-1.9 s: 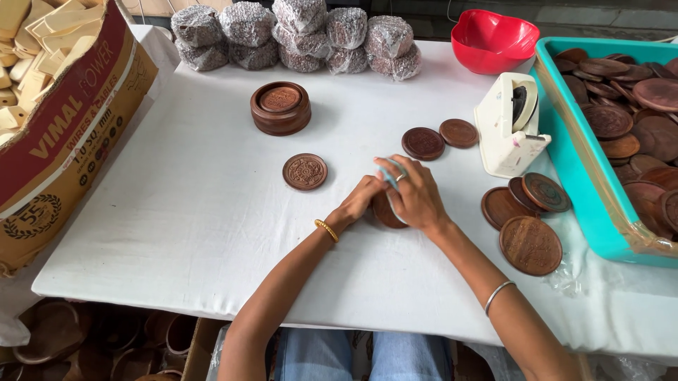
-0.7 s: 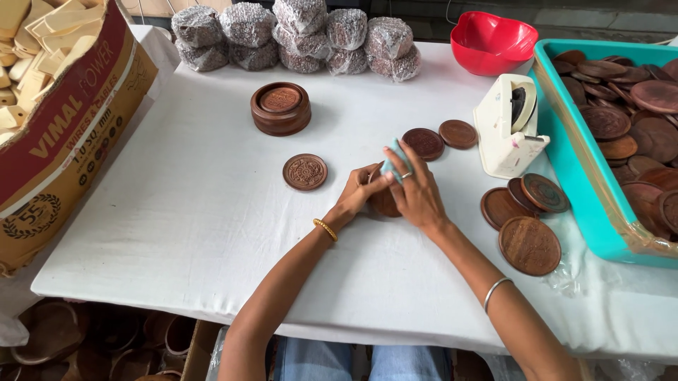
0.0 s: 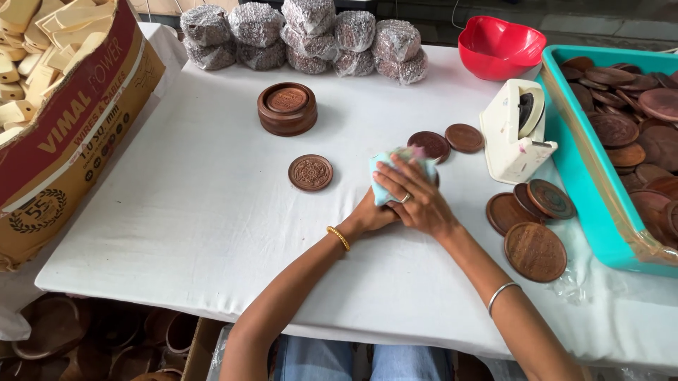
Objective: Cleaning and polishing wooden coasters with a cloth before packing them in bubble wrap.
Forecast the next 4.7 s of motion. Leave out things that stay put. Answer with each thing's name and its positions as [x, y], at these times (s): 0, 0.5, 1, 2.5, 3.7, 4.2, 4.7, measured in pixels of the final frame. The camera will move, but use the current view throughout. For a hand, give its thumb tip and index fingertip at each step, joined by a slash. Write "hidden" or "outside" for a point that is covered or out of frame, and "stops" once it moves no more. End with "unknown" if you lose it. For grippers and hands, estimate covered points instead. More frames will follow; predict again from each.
round dark wooden coaster: [408, 190] [414, 190] [413, 186] [396, 179] [386, 187] [397, 180] [392, 180]
light blue cloth: [396, 174] [395, 175] [429, 167] [406, 155] [382, 174] [417, 178] [408, 166]
left hand: [403, 211]/[407, 179] [401, 210]/[407, 187] [411, 205]/[409, 185] [405, 188]/[404, 172] [398, 197]/[399, 174] [399, 180]/[387, 159] [393, 191]/[398, 179]
right hand: [385, 194]/[374, 172] [385, 193]/[380, 170] [454, 159]/[430, 162] [401, 177]/[403, 154] [378, 206]/[362, 183] [410, 170]/[410, 155] [407, 181]/[400, 166]

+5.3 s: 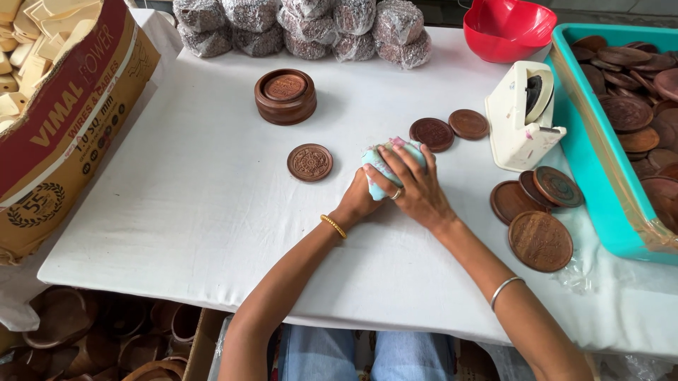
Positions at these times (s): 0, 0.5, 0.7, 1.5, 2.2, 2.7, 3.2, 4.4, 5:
round dark wooden coaster: [394, 175] [395, 158] [394, 158] [389, 184] [388, 181] [385, 183] [381, 185] [390, 187] [385, 185]
light blue cloth: [387, 166] [415, 160] [421, 154] [384, 155] [398, 153] [384, 162] [380, 166] [411, 163] [391, 176]
left hand: [392, 189]/[393, 174] [399, 177]/[394, 159] [398, 174]/[396, 150] [379, 158]/[387, 164] [359, 151]/[389, 153] [360, 155]/[379, 156] [360, 148]/[384, 154] [401, 173]/[392, 150] [389, 165]/[391, 153]
right hand: [386, 175]/[368, 168] [417, 156]/[420, 136] [414, 154]/[422, 136] [387, 175]/[383, 148] [390, 171]/[389, 139] [373, 192]/[364, 163] [370, 191]/[365, 161] [411, 167]/[412, 146] [405, 195]/[398, 177]

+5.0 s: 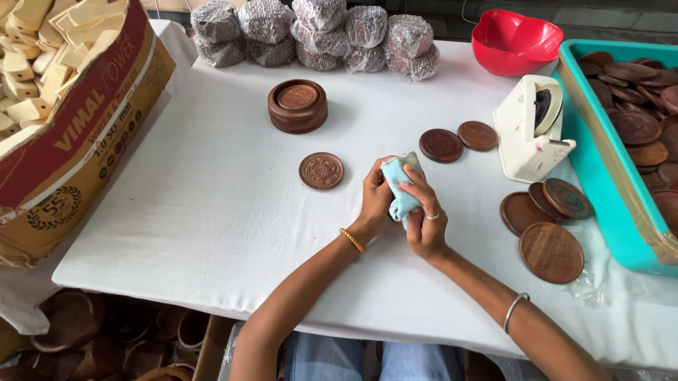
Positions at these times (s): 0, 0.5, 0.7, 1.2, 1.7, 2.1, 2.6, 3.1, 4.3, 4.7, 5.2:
round dark wooden coaster: [394, 193] [394, 187] [389, 183] [391, 186] [387, 184] [384, 184] [384, 182] [386, 183] [383, 177] stops
light blue cloth: [402, 183] [402, 165] [377, 184] [409, 169] [404, 162] [400, 161] [400, 168] [410, 173] [380, 185] stops
left hand: [398, 173]/[400, 162] [360, 163]/[403, 162] [352, 160]/[392, 157] [362, 158]/[402, 163] [356, 155]/[395, 161] stops
right hand: [414, 202]/[408, 185] [413, 169]/[400, 148] [393, 191]/[378, 171] [414, 170]/[411, 152] [409, 177]/[395, 164] [395, 182]/[385, 167] [396, 177]/[395, 155] [404, 177]/[399, 161] [377, 195]/[373, 183] stops

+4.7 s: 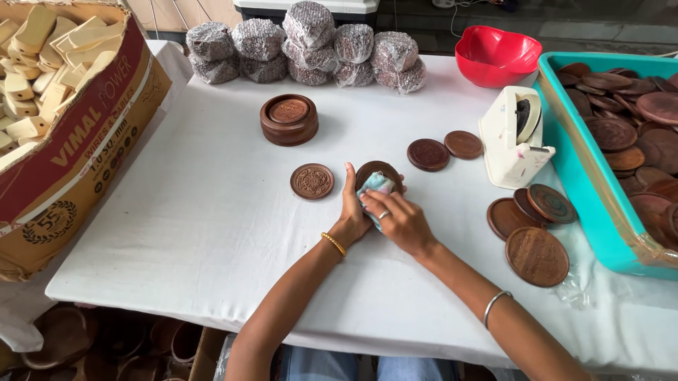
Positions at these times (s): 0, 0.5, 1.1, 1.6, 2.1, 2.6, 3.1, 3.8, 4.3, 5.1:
round dark wooden coaster: [377, 184] [379, 185] [377, 190] [378, 190] [380, 191] [385, 192] [390, 194] [391, 201] stops
light blue cloth: [376, 195] [378, 194] [393, 189] [401, 190] [403, 191] [409, 187] [406, 185] [396, 182] [395, 181] [389, 187]
left hand: [342, 165]/[392, 172] [345, 164]/[394, 174] [352, 163]/[386, 171] [352, 165]/[387, 171] [351, 164]/[388, 171] [360, 165]/[391, 172] [413, 210]/[401, 173] [404, 224]/[403, 196] stops
right hand: [375, 202]/[370, 191] [374, 204]/[371, 193] [384, 196]/[381, 183] [390, 191]/[388, 181] [392, 195]/[390, 183] [403, 186]/[402, 175] [401, 184]/[401, 170] [394, 192]/[384, 177] [389, 198]/[381, 181] [388, 197]/[383, 177]

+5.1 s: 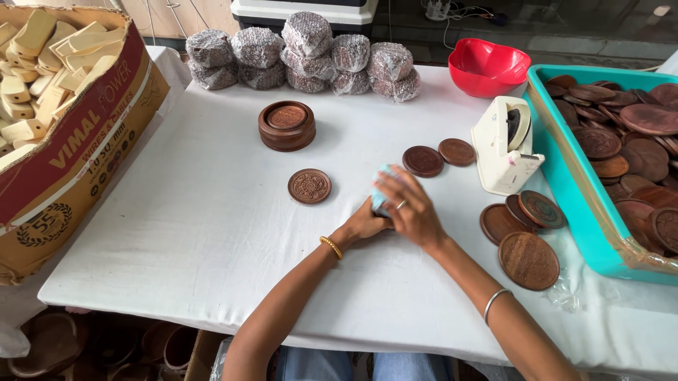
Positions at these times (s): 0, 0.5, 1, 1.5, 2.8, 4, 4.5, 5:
round dark wooden coaster: [388, 204] [390, 204] [397, 201] [398, 204] [402, 206] [418, 210] [403, 208] [404, 211]
light blue cloth: [385, 187] [397, 195] [413, 198] [388, 204] [416, 205] [394, 215] [415, 208] [403, 215]
left hand: [397, 225]/[397, 201] [400, 228]/[400, 213] [401, 225]/[404, 216] [396, 223]/[399, 218] [399, 225]/[403, 218] [404, 233]/[402, 224] [398, 232]/[398, 224] [398, 230]/[396, 225]
right hand: [383, 198]/[379, 178] [401, 186]/[398, 170] [420, 175]/[412, 175] [380, 212]/[383, 194] [436, 174]/[417, 186] [372, 231]/[386, 216] [438, 175]/[417, 191] [404, 195]/[400, 199]

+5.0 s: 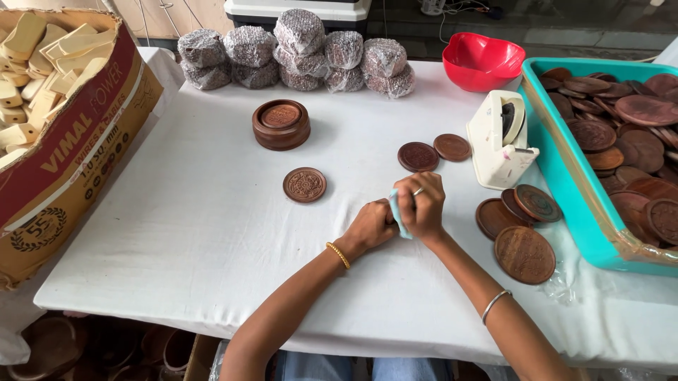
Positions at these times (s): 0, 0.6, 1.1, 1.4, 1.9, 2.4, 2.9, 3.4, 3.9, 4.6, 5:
round dark wooden coaster: [400, 207] [402, 220] [404, 209] [398, 216] [398, 213] [400, 220] [407, 212] [404, 212] [396, 186] [379, 183] [370, 192]
light blue cloth: [398, 212] [409, 216] [415, 208] [399, 217] [404, 214] [411, 219] [420, 210] [398, 213] [404, 186] [367, 189] [380, 190]
left hand: [395, 227]/[393, 222] [406, 240]/[406, 224] [399, 230]/[400, 222] [396, 233]/[400, 224] [395, 230]/[391, 225] [409, 237]/[408, 228] [396, 228]/[410, 208] [388, 229]/[389, 221] [394, 205]/[401, 183] [360, 180]/[381, 177] [344, 171]/[379, 163]
right hand: [398, 191]/[395, 196] [413, 185]/[415, 192] [426, 171]/[414, 184] [412, 186]/[403, 197] [404, 183]/[401, 194] [413, 185]/[416, 197] [438, 172]/[420, 193] [387, 211]/[395, 209] [418, 176]/[412, 166] [380, 193]/[377, 179] [389, 199]/[380, 180]

